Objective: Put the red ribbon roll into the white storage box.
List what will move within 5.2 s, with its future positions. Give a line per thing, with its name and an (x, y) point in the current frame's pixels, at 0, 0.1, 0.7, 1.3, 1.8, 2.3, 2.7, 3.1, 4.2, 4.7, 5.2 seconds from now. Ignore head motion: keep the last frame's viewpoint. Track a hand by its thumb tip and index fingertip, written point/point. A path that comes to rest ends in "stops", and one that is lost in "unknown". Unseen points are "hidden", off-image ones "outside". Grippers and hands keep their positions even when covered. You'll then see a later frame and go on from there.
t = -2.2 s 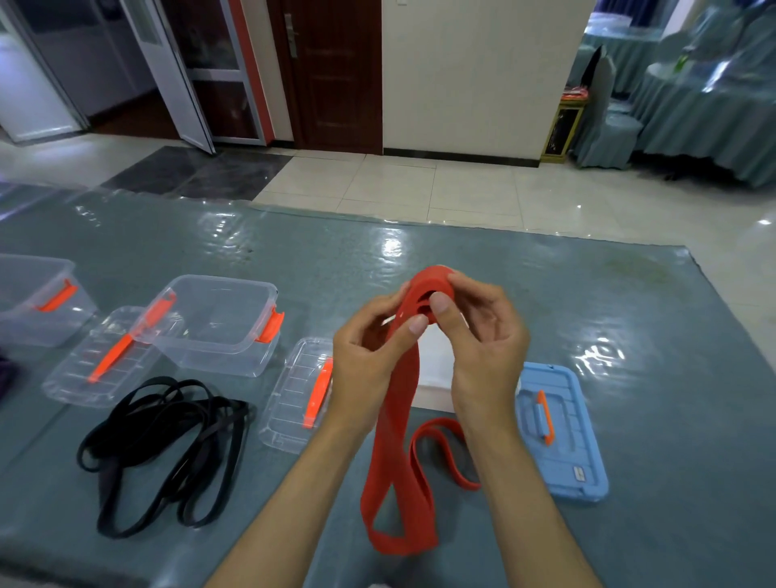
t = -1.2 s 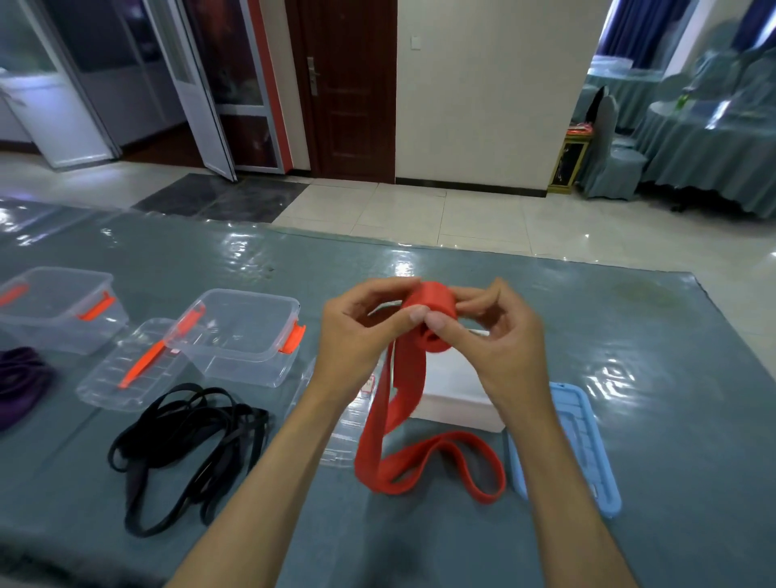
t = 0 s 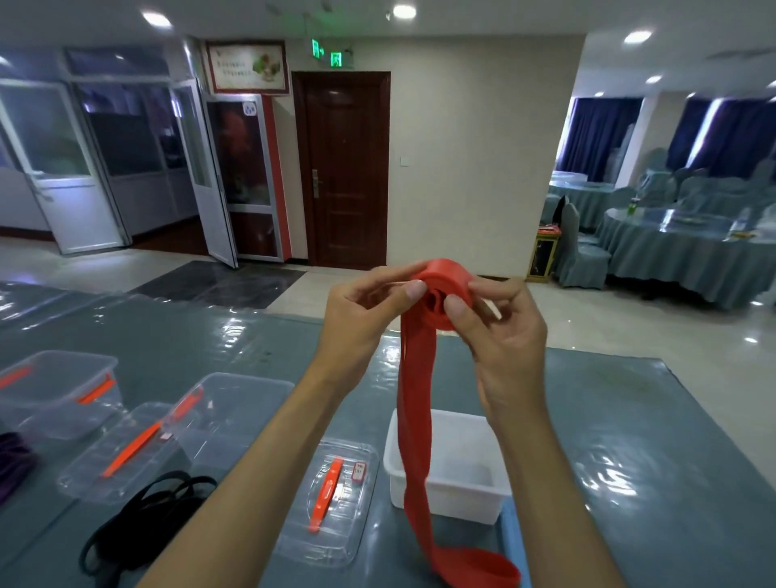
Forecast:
red ribbon: (418, 352) (415, 360) (433, 305) (442, 299) (443, 274) (447, 277) (447, 275) (438, 294) (368, 292) (368, 324) (465, 342)
left hand: (418, 280)/(419, 255) (420, 279)/(415, 264) (425, 273)/(430, 251) (438, 261)/(435, 239) (429, 243)/(426, 230) (435, 258)/(437, 244) (438, 256)/(440, 231) (432, 275)/(430, 250) (353, 287)/(358, 260) (368, 300)/(371, 278) (447, 336)/(447, 306)
right hand: (448, 297)/(468, 288) (440, 309)/(461, 314) (450, 281)/(470, 258) (461, 274)/(481, 275) (452, 249)/(475, 232) (458, 266)/(476, 251) (458, 263)/(474, 235) (437, 296)/(467, 271) (377, 280)/(406, 258) (383, 308)/(415, 307) (488, 322)/(502, 303)

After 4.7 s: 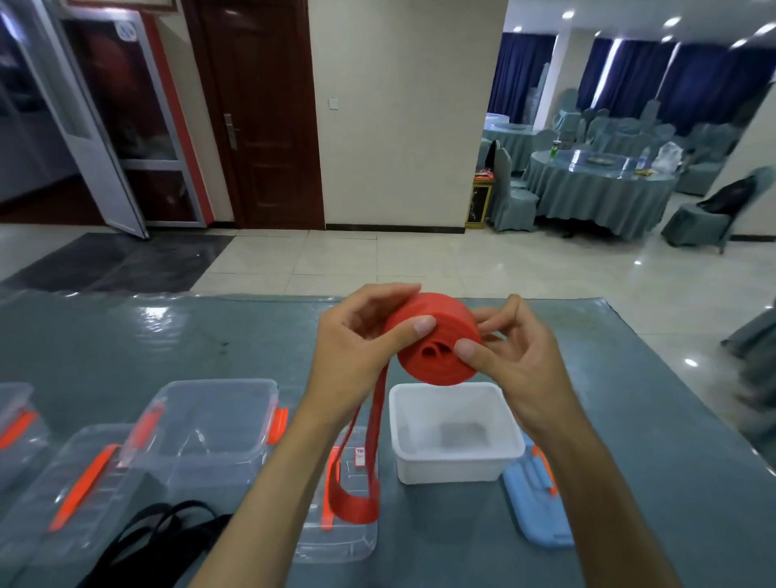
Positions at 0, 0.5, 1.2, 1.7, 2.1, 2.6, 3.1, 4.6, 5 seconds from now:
red ribbon: (430, 346) (545, 353) (544, 364) (490, 381) (483, 393) (463, 391) (465, 401) (461, 425) (456, 422)
left hand: (426, 314)/(420, 284) (521, 347)/(512, 310) (521, 355)/(502, 337) (474, 361)/(443, 322) (464, 366)/(441, 341) (442, 378)/(434, 356) (446, 385)/(436, 358) (430, 407)/(416, 381) (427, 405)/(405, 392)
right hand: (458, 329)/(482, 317) (591, 336)/(584, 304) (570, 360)/(568, 317) (503, 383)/(523, 355) (500, 387)/(518, 367) (482, 397)/(492, 347) (482, 394)/(503, 381) (473, 423)/(493, 385) (461, 417)/(482, 358)

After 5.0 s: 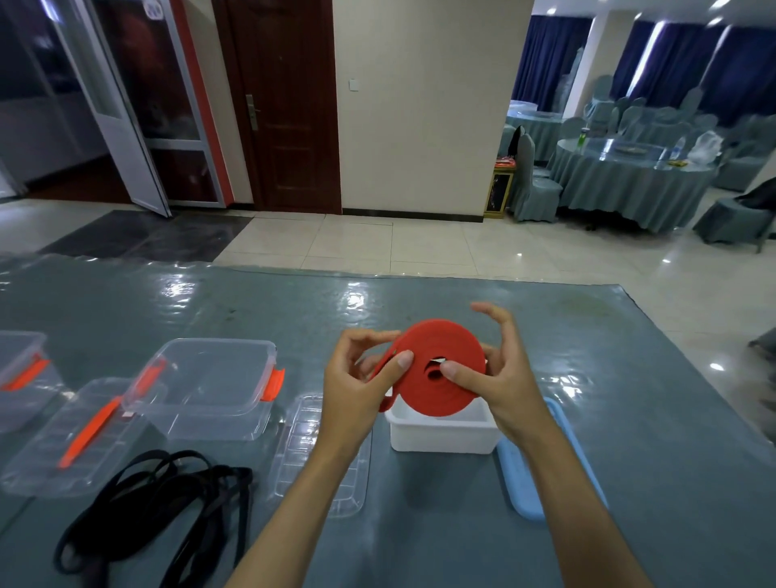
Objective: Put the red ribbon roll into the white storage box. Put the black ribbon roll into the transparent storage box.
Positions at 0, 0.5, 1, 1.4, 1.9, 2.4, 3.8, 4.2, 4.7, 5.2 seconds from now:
red ribbon: (435, 367) (440, 357) (442, 352) (448, 383) (442, 405) (442, 399) (430, 405) stops
black ribbon: (155, 509) (155, 509) (155, 509) (155, 509) (155, 509) (155, 509) (180, 515) (220, 532) (214, 526) (183, 516)
left hand: (406, 349)/(387, 338) (403, 354)/(386, 343) (421, 352)/(410, 343) (435, 377)/(427, 370) (433, 399)/(427, 394) (423, 396)/(419, 391) (154, 545)/(153, 538) (87, 509)/(92, 491) (86, 485)/(87, 481) (4, 367)/(9, 374)
right hand: (440, 361)/(470, 310) (446, 350)/(469, 325) (460, 340)/(466, 343) (465, 381)/(466, 381) (446, 401)/(454, 407) (456, 392)/(458, 384) (265, 495)/(268, 485) (203, 510)/(223, 486) (210, 474)/(214, 451) (167, 411)/(172, 387)

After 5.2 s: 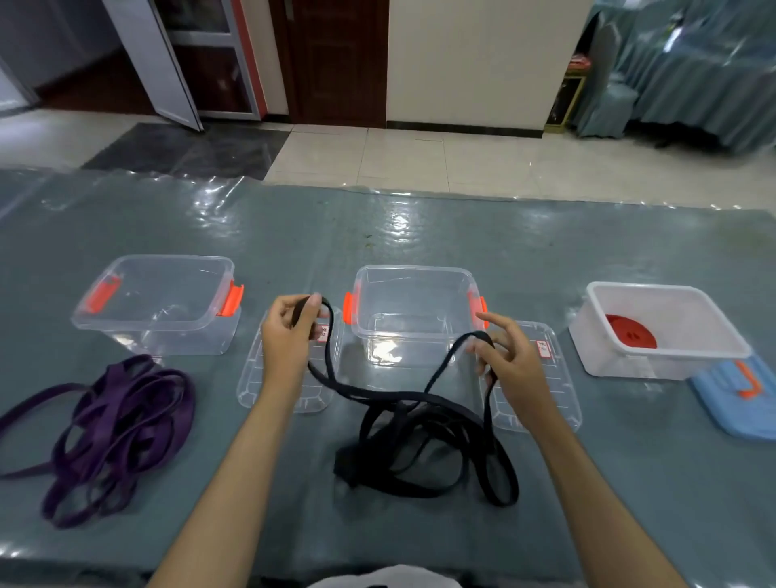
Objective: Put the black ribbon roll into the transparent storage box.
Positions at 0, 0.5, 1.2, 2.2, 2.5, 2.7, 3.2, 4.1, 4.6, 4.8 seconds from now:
black ribbon: (418, 430) (416, 416) (406, 391) (409, 381) (411, 374) (406, 363) (407, 367) (385, 360) stops
left hand: (315, 295)/(313, 302) (442, 311)/(425, 244) (409, 221)/(391, 181) (314, 238)/(316, 252) (334, 243)/(334, 249) (361, 265)/(359, 246) (423, 279)/(419, 272) (373, 237)/(374, 231) (369, 234)/(369, 229) (359, 232)/(361, 224)
right hand: (476, 341)/(476, 317) (448, 263)/(437, 235) (393, 334)/(389, 328) (451, 256)/(462, 282) (446, 219)/(454, 237) (437, 202)/(436, 200) (430, 220)/(433, 212) (423, 310)/(429, 322) (447, 249)/(429, 267) (463, 220)/(439, 229)

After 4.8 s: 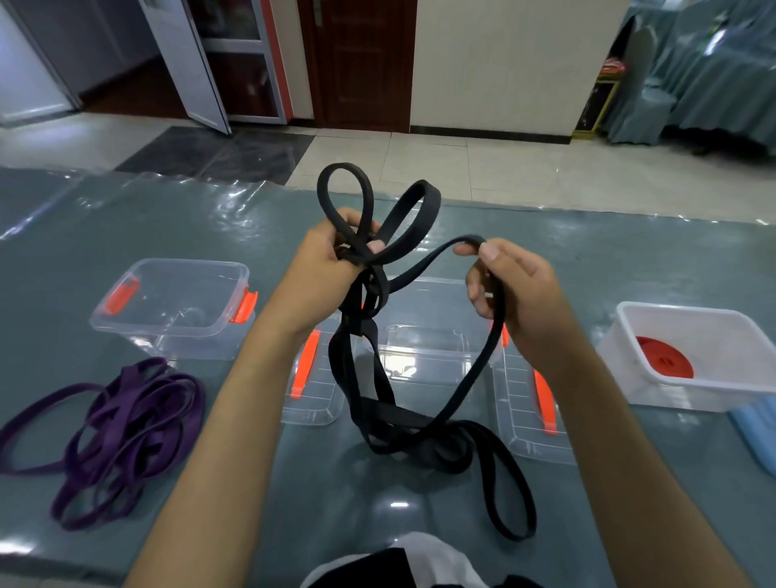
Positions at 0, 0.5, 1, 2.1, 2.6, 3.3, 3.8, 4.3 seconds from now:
black ribbon: (390, 376) (397, 404) (380, 422) (392, 466) (417, 448) (423, 420) (425, 407) (426, 409)
left hand: (371, 249)/(374, 240) (350, 299)/(363, 290) (338, 361)/(344, 342) (352, 341)/(367, 343) (421, 327)/(430, 310) (442, 328)/(440, 303) (421, 306)/(433, 295) (437, 313)/(437, 291)
right hand: (483, 241)/(456, 249) (454, 328)/(441, 349) (420, 461)/(414, 444) (425, 375)/(422, 362) (444, 318)/(443, 305) (449, 307)/(452, 302) (452, 300)/(447, 301) (457, 298)/(432, 300)

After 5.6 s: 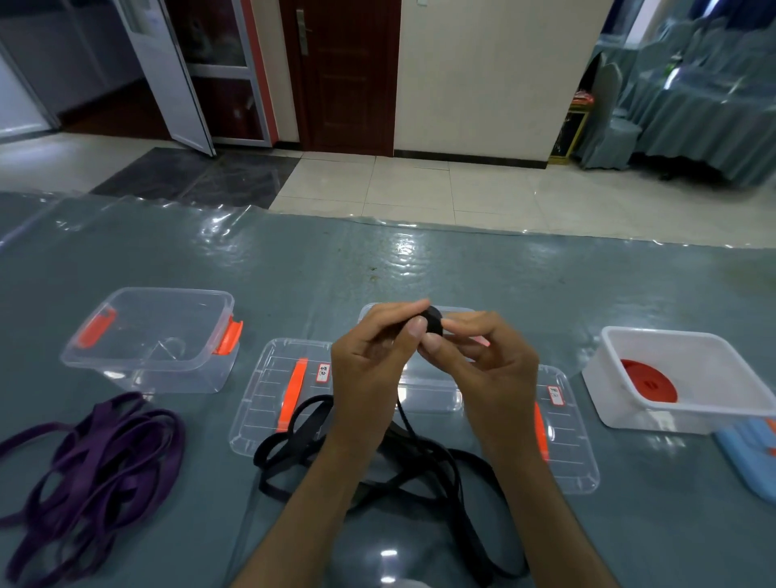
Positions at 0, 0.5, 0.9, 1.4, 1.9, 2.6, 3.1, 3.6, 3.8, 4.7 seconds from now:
left hand: (416, 321)/(421, 301) (412, 323)/(412, 309) (427, 321)/(417, 310) (426, 315)/(429, 296) (426, 322)/(418, 316) (418, 324)/(413, 313) (423, 338)/(419, 307) (429, 324)/(423, 313) (433, 327)/(434, 302) (431, 333)/(429, 318)
right hand: (429, 338)/(441, 331) (435, 326)/(433, 309) (443, 325)/(451, 296) (449, 327)/(456, 325) (442, 324)/(461, 322) (440, 331)/(461, 327) (451, 320)/(471, 303) (441, 335)/(469, 339) (459, 327)/(474, 306) (466, 333)/(478, 318)

